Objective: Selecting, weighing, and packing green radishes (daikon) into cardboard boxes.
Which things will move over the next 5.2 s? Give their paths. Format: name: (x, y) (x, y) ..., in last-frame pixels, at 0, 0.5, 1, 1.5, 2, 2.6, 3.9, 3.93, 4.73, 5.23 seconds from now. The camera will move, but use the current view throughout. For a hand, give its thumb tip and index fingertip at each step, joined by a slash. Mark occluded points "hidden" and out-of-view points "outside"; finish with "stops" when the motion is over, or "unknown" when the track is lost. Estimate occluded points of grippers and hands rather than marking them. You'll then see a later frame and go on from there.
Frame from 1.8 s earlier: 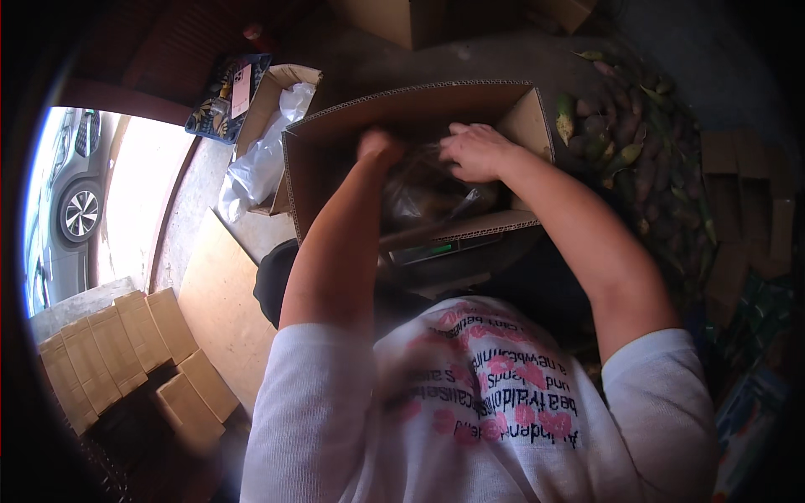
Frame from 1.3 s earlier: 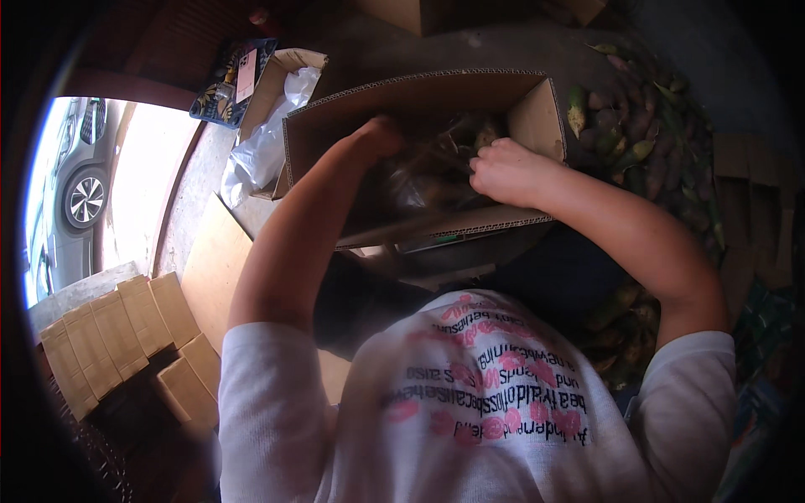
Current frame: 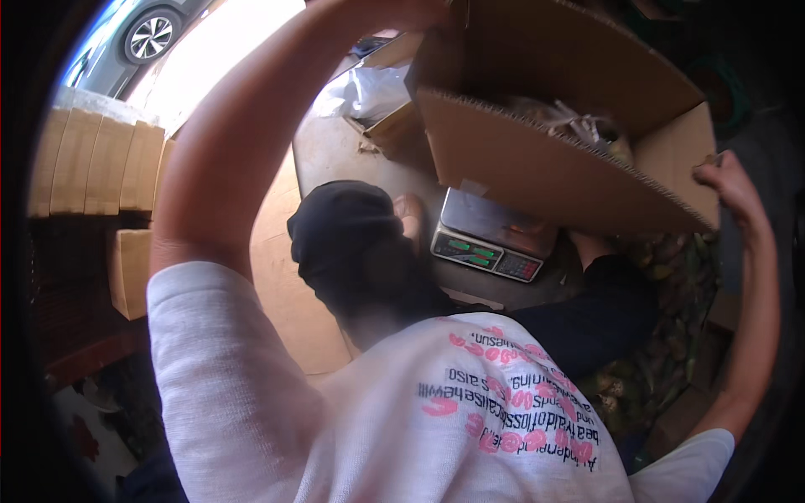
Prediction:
open cardboard box with bagged radishes: (560, 132) (181, 208) (230, 276) (242, 314) (210, 262) stops
tied clear bag of radishes: (572, 130) (347, 216) (241, 272) (236, 316) hidden hidden hidden hidden hidden hidden
open brown cardboard box: (565, 48) (565, 48) (565, 48) (565, 48) (565, 48) (573, 19) (577, 117) (572, 125) (542, 193) (542, 193)
clear plastic bag: (365, 92) (365, 92) (365, 92) (365, 92) (365, 92) (365, 92) (391, 83) (389, 82) (383, 53) (404, 51)
left hand: (438, 31)/(428, 31) (103, 122)/(104, 134) (161, 281)/(157, 279) (163, 312)/(160, 311) (249, 163)/(247, 152) (328, 156)/(316, 127) (331, 84)/(327, 74) (331, 84)/(329, 73) (367, 10)/(369, 0) (405, 18)/outside
right hand: (701, 170)/(704, 161) outside (284, 256)/(293, 252) (327, 104)/(329, 75) (605, 87)/(608, 79) (587, 32)/(590, 27) (671, 184)/(659, 165) (662, 192)/(651, 173) (518, 60)/(508, 37) (432, 9)/(440, 6)

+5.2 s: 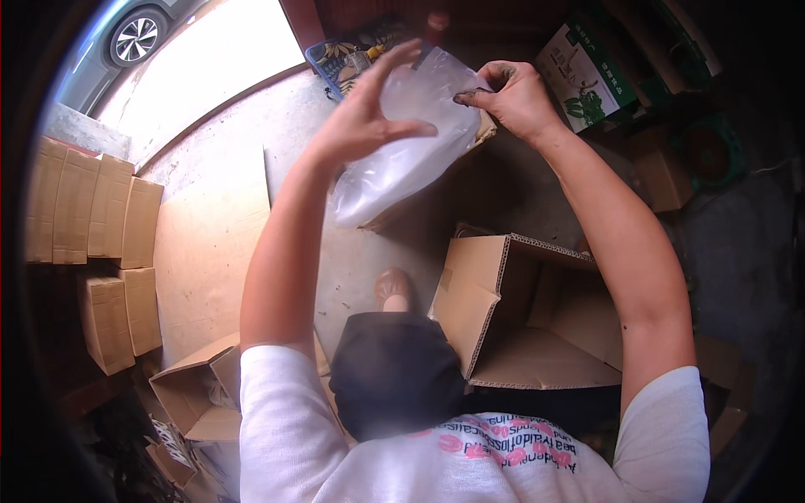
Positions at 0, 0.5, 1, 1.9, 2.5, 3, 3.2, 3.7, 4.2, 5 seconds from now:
clear plastic bag: (409, 138) (479, 93) (542, 74) (556, 95) (159, 148) (328, 183) (483, 181) (594, 218) (620, 299) (573, 304)
left hand: (430, 120)/(414, 50) (375, 141)/(387, 138) (429, 156)/(436, 153) (654, 54)/(632, 28) unknown
right hand: (459, 96)/(470, 93) (608, 29)/(606, 32) (640, 16)/(641, 18) unknown

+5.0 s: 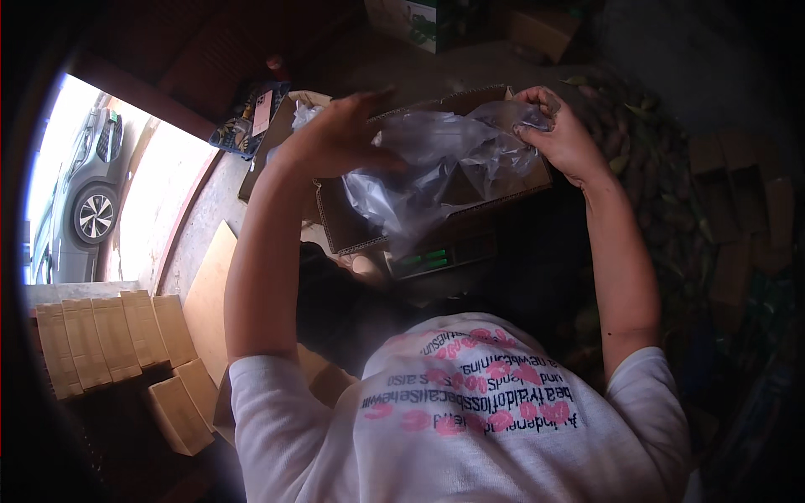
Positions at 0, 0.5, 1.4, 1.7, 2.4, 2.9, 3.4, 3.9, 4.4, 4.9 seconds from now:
clear plastic bag: (434, 163) (457, 179) (473, 183) (458, 187) (416, 188) (406, 200) (397, 205) (394, 183) (424, 181) (417, 181)
left hand: (400, 172)/(401, 102) (489, 141)/(479, 120) (439, 172)/(433, 144) (374, 178)/(376, 169) (344, 188)/(352, 140) (342, 198)/(348, 175) (337, 192)/(341, 173) (341, 198)/(343, 184) (332, 192)/(329, 173) (322, 184)/(312, 163)
right hand: (515, 126)/(511, 98) (532, 131)/(530, 122) (525, 109)/(524, 107) (533, 95)/(535, 87) (422, 160)/(401, 164) (380, 184)/(368, 189) (374, 172)/(363, 172) (450, 151)/(431, 137) (684, 263)/(691, 252) (613, 316)/(597, 294)

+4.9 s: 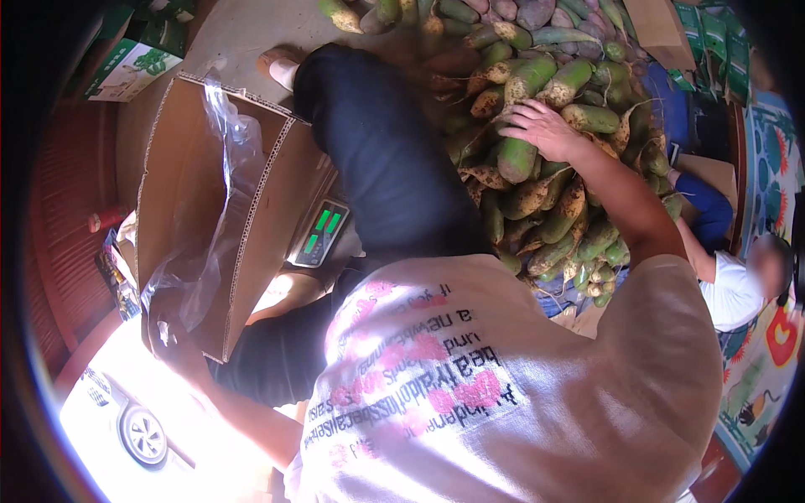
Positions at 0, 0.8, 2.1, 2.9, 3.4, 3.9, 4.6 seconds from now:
clear plastic bag: (216, 220) (215, 215) (215, 215) (215, 215) (215, 215) (215, 215) (225, 248)
large green radish: (518, 151) (567, 69) (570, 79) (566, 73) (577, 76) outside (198, 246)
left hand: (170, 314)/(152, 307) (419, 63)/(394, 4) (522, 57)/(490, 11) (539, 67)/(518, 27) (502, 63)/(487, 68) (340, 181)/(333, 126) (189, 315)/(188, 303)
right hand: (542, 137)/(505, 127) (572, 70)/(528, 60) (566, 95)/(550, 42) (565, 97)/(576, 48) (582, 67)/(555, 62) outside (229, 242)/(209, 240)

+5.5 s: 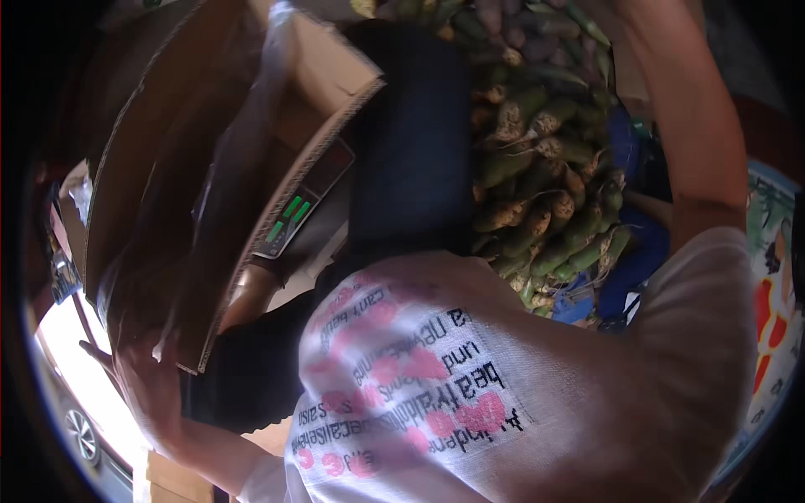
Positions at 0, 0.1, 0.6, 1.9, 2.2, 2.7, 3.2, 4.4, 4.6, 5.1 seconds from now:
clear plastic bag: (214, 182) (196, 185) (182, 175) (218, 176) stops
large green radish: hidden hidden hidden (598, 197) (596, 142) (589, 116) (572, 121) (570, 131) (594, 111) (582, 117)
left hand: (165, 332)/(151, 323) (153, 343)/(140, 331) (144, 332)/(130, 314) (119, 298)/(94, 248) (546, 187)/(559, 111) (569, 68)/(556, 76) (538, 69)/(544, 94) (603, 53)/(583, 53) (546, 82)/(518, 46) (561, 37)/(549, 37)
right hand: outside (570, 53)/(556, 17) (575, 149)/(589, 163) (603, 194)/(617, 175) (641, 149)/(622, 139) (635, 162)/(651, 130) (580, 164)/(584, 111) (578, 163)/(587, 132) (615, 125)/(585, 120) (620, 124)/(572, 129)

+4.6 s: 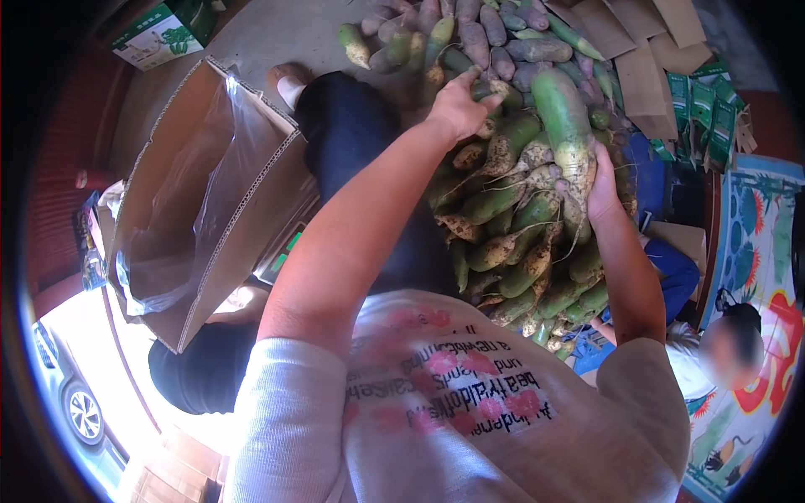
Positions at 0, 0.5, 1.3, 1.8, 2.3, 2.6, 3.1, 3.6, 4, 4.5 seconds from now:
clear plastic bag: (199, 207) (199, 207) (150, 254) (175, 246) (186, 242) (222, 209) (198, 197) (210, 190) (243, 165) (243, 165)
large green radish: (565, 126) (530, 129) outside (204, 217) hidden hidden hidden hidden hidden hidden
green radish with thin root: (561, 181) (561, 181) (561, 181) (561, 181) (561, 181) (561, 181) (554, 179) (561, 178) (627, 138) (553, 101)
left hand: (499, 102)/(472, 73) (495, 52)/(489, 56) (202, 188)/(178, 164) (181, 299)/(183, 302) (177, 305)/(174, 293) (167, 298)/(171, 286) (153, 309)/(155, 293) (160, 297)/(163, 281) (208, 190)/(228, 156) (558, 74)/(519, 68)
right hand: (588, 135)/(558, 137) (575, 128)/(523, 145) outside (214, 213)/(207, 186) (216, 213)/(208, 208) outside (573, 190)/(574, 159) (585, 196)/(579, 169) (621, 145)/(630, 124) (535, 129)/(552, 75)

